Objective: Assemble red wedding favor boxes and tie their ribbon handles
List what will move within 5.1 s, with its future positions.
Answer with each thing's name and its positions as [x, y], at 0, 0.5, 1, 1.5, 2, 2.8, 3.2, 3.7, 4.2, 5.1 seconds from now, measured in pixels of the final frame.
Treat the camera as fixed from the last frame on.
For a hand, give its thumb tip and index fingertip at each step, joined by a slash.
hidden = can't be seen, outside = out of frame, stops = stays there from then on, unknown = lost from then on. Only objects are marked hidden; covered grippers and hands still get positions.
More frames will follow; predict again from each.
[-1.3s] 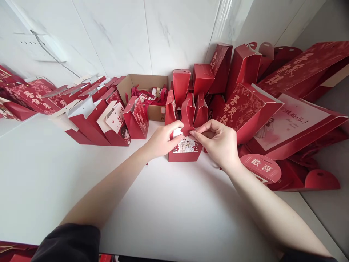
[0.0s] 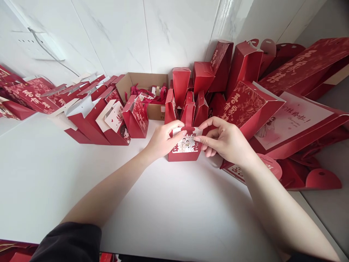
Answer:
red ribbon handle with bow: [189, 119] [189, 119] [189, 119] [189, 121] [191, 121] [192, 120] [192, 120] [193, 120] [195, 123] [201, 121]
left hand: [186, 132]/[183, 134] [186, 132]/[183, 135] [186, 132]/[183, 135] [185, 133]/[182, 135] [184, 136]/[181, 140] [187, 136]/[180, 140] [187, 136]/[181, 140] [188, 136]/[184, 140] [192, 139]/[186, 141] [185, 134]/[185, 137]
right hand: [195, 138]/[199, 135] [204, 133]/[197, 141] [193, 150]/[195, 154] [195, 138]/[190, 139] [191, 138]/[192, 138] [195, 136]/[195, 137] [195, 135]/[194, 136] [195, 136]/[197, 137] [197, 136]/[200, 137] [200, 137]/[191, 139]

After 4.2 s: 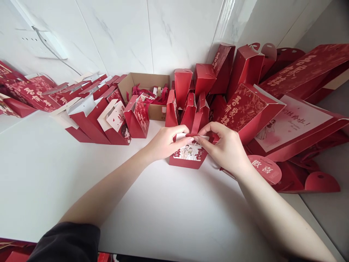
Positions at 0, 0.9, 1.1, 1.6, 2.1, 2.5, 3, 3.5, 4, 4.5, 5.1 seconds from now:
red ribbon handle with bow: [196, 124] [202, 122] [201, 128] [203, 132] [199, 142] [199, 142] [203, 142] [206, 142] [198, 143] [197, 141] [195, 139]
left hand: [193, 140]/[187, 142] [186, 135]/[186, 137] [181, 135]/[184, 141] [184, 139]/[187, 141] [183, 137]/[189, 139] [183, 136]/[190, 136] [185, 137]/[188, 137] [187, 141]/[190, 137] [186, 141]/[191, 138] [184, 138]/[188, 136] [185, 137]/[188, 139]
right hand: [198, 137]/[201, 138] [201, 138]/[192, 140] [197, 144]/[185, 138] [202, 139]/[196, 138] [221, 143]/[216, 152] [227, 150]/[220, 167] [200, 146]/[199, 148] [196, 142]/[196, 144] [201, 142]/[199, 146] [198, 145]/[200, 148] [200, 144]/[195, 144]

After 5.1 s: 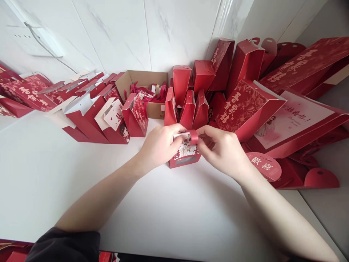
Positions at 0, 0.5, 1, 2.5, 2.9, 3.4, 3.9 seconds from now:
red ribbon handle with bow: [194, 137] [209, 138] [201, 139] [197, 131] [197, 128] [196, 128] [195, 127]
left hand: [184, 135]/[187, 137] [188, 140]/[190, 137] [185, 136]/[187, 137] [183, 138]/[185, 142] [183, 138]/[185, 142] [184, 136]/[184, 143] [190, 140]/[181, 142]
right hand: [199, 142]/[195, 142] [197, 140]/[199, 144] [198, 142]/[198, 145] [196, 140]/[197, 140] [197, 137]/[197, 137] stops

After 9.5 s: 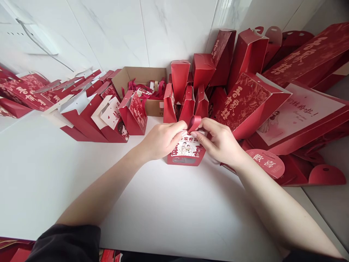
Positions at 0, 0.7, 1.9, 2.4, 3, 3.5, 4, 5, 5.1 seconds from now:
red favor box with white couple illustration: [186, 149] [186, 148] [189, 155] [190, 155] [186, 147] [184, 146] [185, 148] stops
red ribbon handle with bow: [195, 123] [194, 124] [196, 131] [194, 128] [185, 117] [182, 114] [184, 117] [190, 123] [190, 123]
left hand: [184, 133]/[178, 138] [183, 134]/[178, 137] [194, 143]/[196, 141] [196, 146]/[191, 142] [187, 126]/[173, 136] [182, 123]/[168, 132] [185, 126]/[172, 136] [185, 136]/[189, 131] [187, 136]/[189, 132]
right hand: [194, 134]/[195, 135] [196, 131]/[193, 134] [199, 130]/[196, 131] [198, 135]/[188, 133] [196, 133]/[193, 127] [194, 134]/[186, 127] [194, 134]/[191, 128] [194, 130]/[195, 132] [191, 135]/[194, 135]

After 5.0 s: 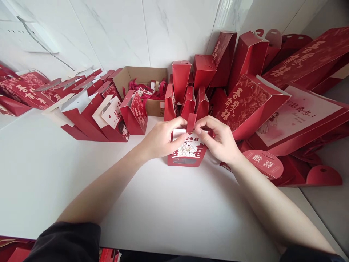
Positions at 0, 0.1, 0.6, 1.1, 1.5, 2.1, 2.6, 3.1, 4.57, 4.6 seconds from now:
red favor box with white couple illustration: [187, 151] [186, 151] [187, 151] [187, 152] [188, 151] [188, 151] [188, 151] [187, 151] [180, 142] [180, 142]
red ribbon handle with bow: [191, 123] [191, 123] [192, 125] [194, 123] [196, 123] [195, 126] [193, 127] [194, 128] [182, 123] [183, 124]
left hand: [186, 136]/[190, 131] [188, 136]/[190, 132] [187, 138]/[187, 135] [191, 139]/[185, 138] [191, 137]/[185, 140] [185, 134]/[187, 129] [185, 133]/[183, 136] [190, 138]/[184, 141] [176, 131]/[179, 128] [176, 130]/[179, 127]
right hand: [195, 130]/[196, 132] [192, 135]/[194, 135] [191, 136]/[195, 138] [193, 132]/[196, 136] [193, 131]/[195, 135] [196, 134]/[195, 135] [197, 137]/[195, 139] [198, 138]/[199, 139] [192, 132]/[191, 128] [193, 131]/[191, 127]

